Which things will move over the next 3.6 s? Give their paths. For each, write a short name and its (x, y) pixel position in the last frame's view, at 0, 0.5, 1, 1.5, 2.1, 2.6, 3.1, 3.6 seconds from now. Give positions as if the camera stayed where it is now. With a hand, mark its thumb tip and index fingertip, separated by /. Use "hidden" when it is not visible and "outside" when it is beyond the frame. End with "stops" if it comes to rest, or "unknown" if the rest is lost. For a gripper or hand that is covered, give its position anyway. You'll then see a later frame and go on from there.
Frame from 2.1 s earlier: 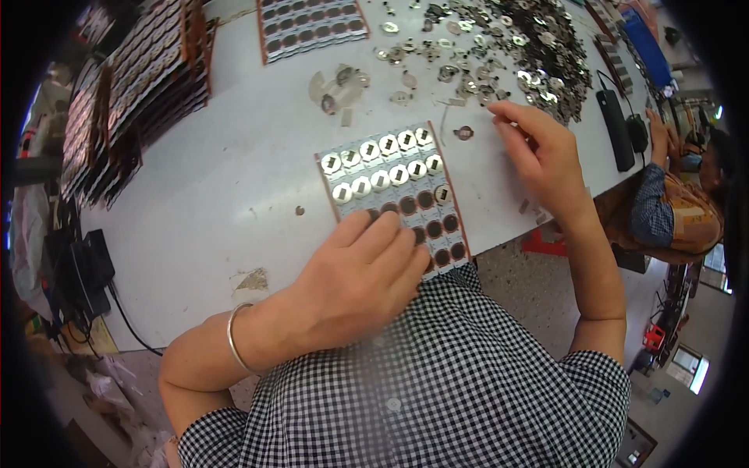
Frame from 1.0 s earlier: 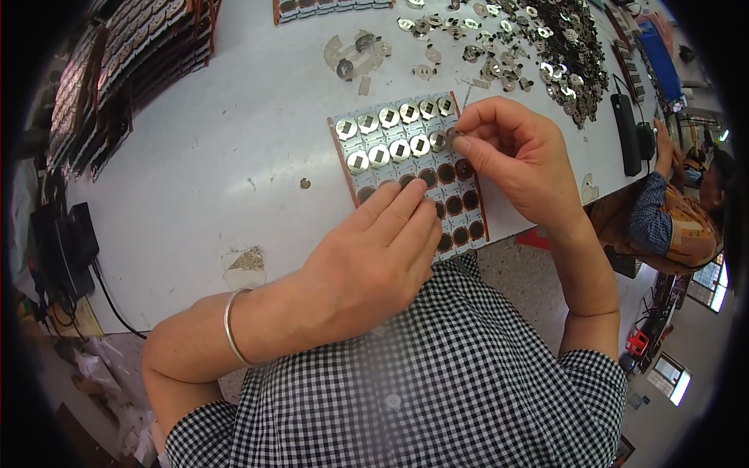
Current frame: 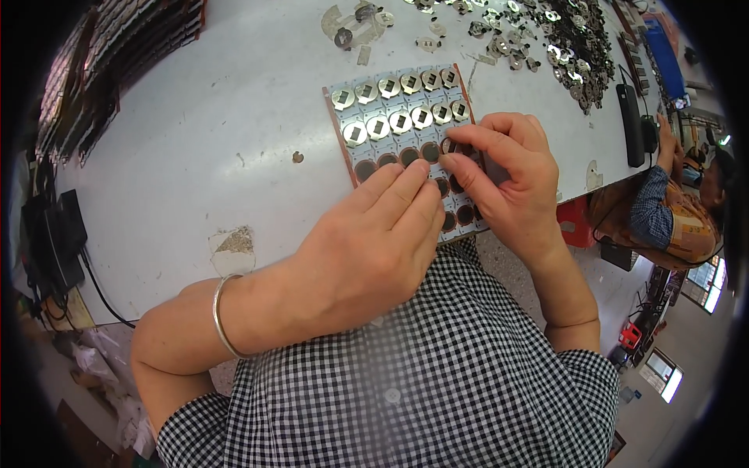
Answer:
round metal battery clip: (427, 44) (427, 44) (420, 41) (444, 116) (434, 154) stops
right hand: (458, 156)/(456, 131) (467, 129)/(463, 103) (437, 44)/(422, 33) (451, 107)/(441, 116) (442, 143)/(432, 146) (438, 139)/(426, 135) (431, 162)/(437, 141) (430, 162)/(437, 139)

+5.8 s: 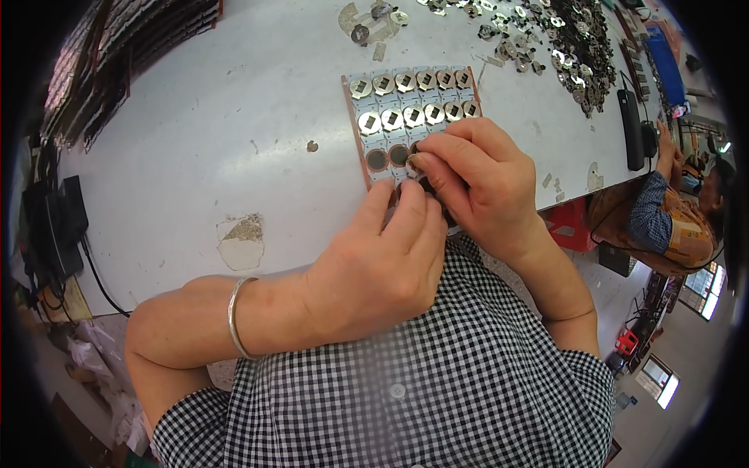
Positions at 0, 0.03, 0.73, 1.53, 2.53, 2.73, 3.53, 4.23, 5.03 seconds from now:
circuit board panel with round pads: (419, 150) (421, 150) (421, 149) (426, 148) (423, 151) (425, 151) (421, 152) (425, 148) (429, 136)
round metal battery clip: (415, 165) (416, 163) (424, 167) (424, 152) stops
round metal battery clip: (399, 18) (399, 18) (399, 18) (399, 18) (399, 18) (407, 13) (482, 45) (416, 146) (408, 142)
left hand: (415, 246)/(428, 214) (415, 246)/(428, 214) (412, 255)/(425, 224) (417, 251)/(423, 227) (426, 247)/(444, 208) (420, 248)/(441, 191) (413, 252)/(439, 192) (416, 251)/(429, 214) (418, 249)/(428, 210)
right hand: (427, 157)/(429, 139) (426, 159)/(429, 140) (428, 172)/(426, 155) (427, 150)/(431, 139) (424, 30)/(416, 12) (420, 19)/(417, 7) (487, 47)/(485, 38) (422, 149)/(419, 134) (416, 149)/(418, 126)

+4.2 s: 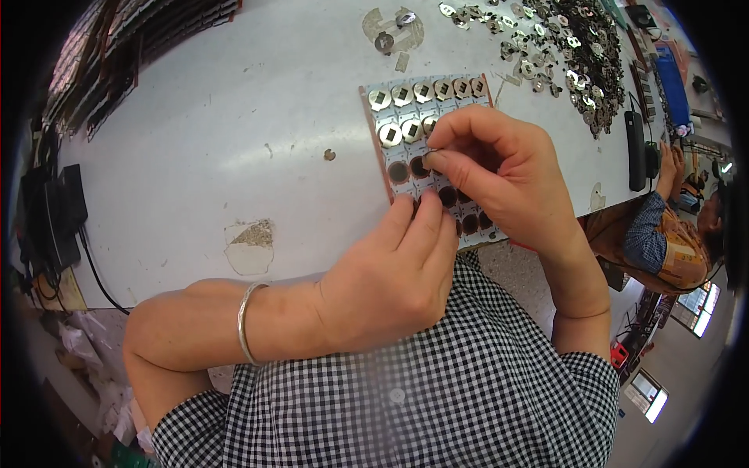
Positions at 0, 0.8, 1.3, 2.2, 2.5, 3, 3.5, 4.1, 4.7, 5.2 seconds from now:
circuit board panel with round pads: (438, 161) (442, 150) (438, 150) (444, 150) (445, 150) (449, 149) (448, 148) (442, 152) (443, 150) (436, 140)
round metal battery clip: (406, 19) (406, 19) (406, 19) (428, 34) (405, 162) (401, 159) (400, 158) (399, 151) stops
round metal battery clip: (384, 42) (384, 42) (384, 42) (384, 42) (384, 42) (384, 42) (384, 42) (384, 42) (487, 37) (498, 160)
left hand: (423, 263)/(438, 227) (424, 261)/(436, 224) (421, 259)/(431, 226) (424, 258)/(432, 229) (424, 260)/(431, 228) (424, 258)/(432, 227) (421, 265)/(432, 229) (417, 266)/(427, 232) (425, 256)/(438, 231) (420, 236)/(456, 207)
right hand: (436, 163)/(433, 148) (429, 162)/(433, 140) (429, 156)/(425, 129) (437, 49)/(434, 43) (416, 157)/(415, 148) (414, 155)/(414, 143) (407, 170)/(408, 142) (408, 140)/(411, 117) (482, 58)/(472, 53) (504, 167)/(496, 158)

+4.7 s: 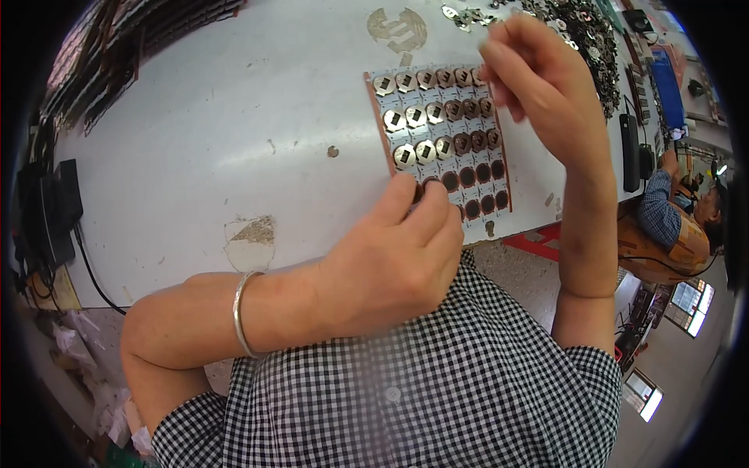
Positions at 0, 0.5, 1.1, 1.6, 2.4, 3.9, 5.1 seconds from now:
circuit board panel with round pads: (442, 149) (437, 139) (437, 136) (435, 136) hidden (434, 128) hidden
round metal battery clip: (488, 39) (501, 160) (495, 161) (493, 162) stops
round metal battery clip: hidden (529, 72) (529, 72) (529, 72) (520, 73) (475, 159) (474, 161)
left hand: (425, 253)/(438, 228) (419, 233)/(455, 205) (417, 228)/(454, 201) (421, 224)/(452, 197) unknown
right hand: (483, 58)/(472, 54) (502, 165)/(494, 157) (498, 162)/(494, 146) (494, 172)/(497, 148) (527, 77)/(529, 69) (475, 172)/(480, 147) (529, 107)/(516, 95)

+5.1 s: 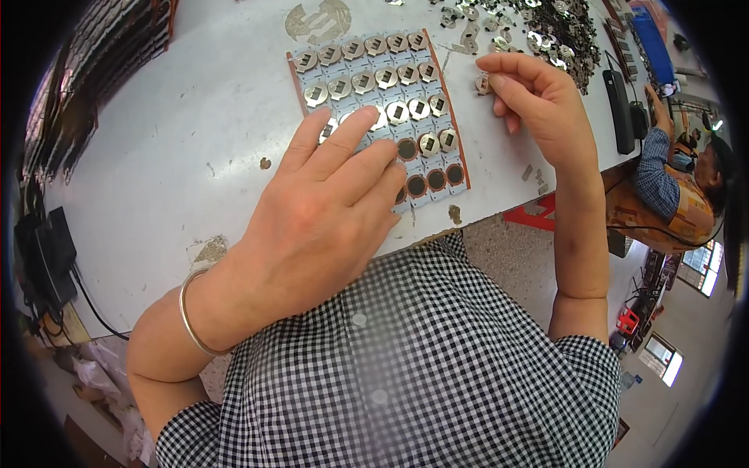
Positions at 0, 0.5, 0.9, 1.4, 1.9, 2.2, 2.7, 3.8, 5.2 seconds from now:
round metal battery clip: (483, 84) (477, 126) (412, 147) stops
round metal battery clip: hidden hidden hidden hidden hidden hidden (488, 75) (382, 159) (388, 153)
right hand: (490, 75)/(474, 64) (478, 124)/(475, 113) (420, 143)/(416, 134) (419, 151)/(417, 129) (411, 164)/(409, 138) (463, 85)/(459, 56) (491, 73)/(485, 62) (399, 154)/(386, 139) (503, 76)/(494, 55)

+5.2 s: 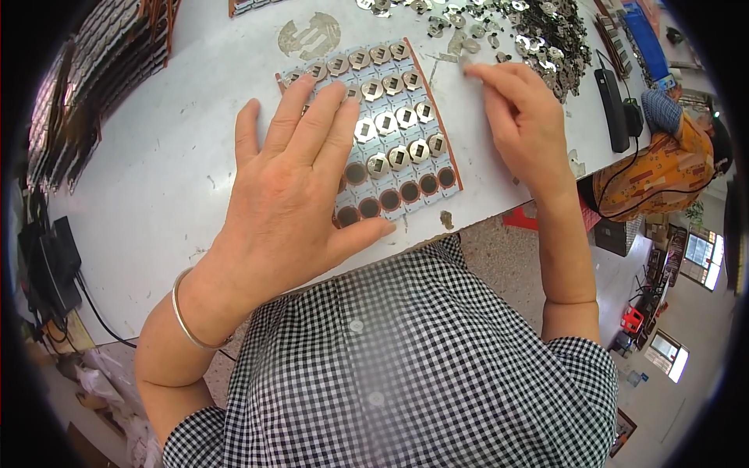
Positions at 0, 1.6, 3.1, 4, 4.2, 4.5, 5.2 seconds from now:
round metal battery clip: (467, 67) (367, 167) (355, 165) stops
round metal battery clip: hidden hidden (463, 40) (348, 174) (352, 173) (352, 171) (334, 171)
left hand: (366, 219)/(350, 101) (369, 196)/(336, 83) (370, 221)/(334, 85) (358, 196)/(336, 80) (348, 189)/(332, 79) (362, 201)/(340, 80) (337, 210)/(310, 82)
right hand: (492, 82)/(482, 61) (381, 162)/(371, 159) (477, 38)/(472, 26) (359, 168)/(352, 163) (365, 169)/(358, 163) (362, 174)/(358, 156) (383, 135)/(376, 111)

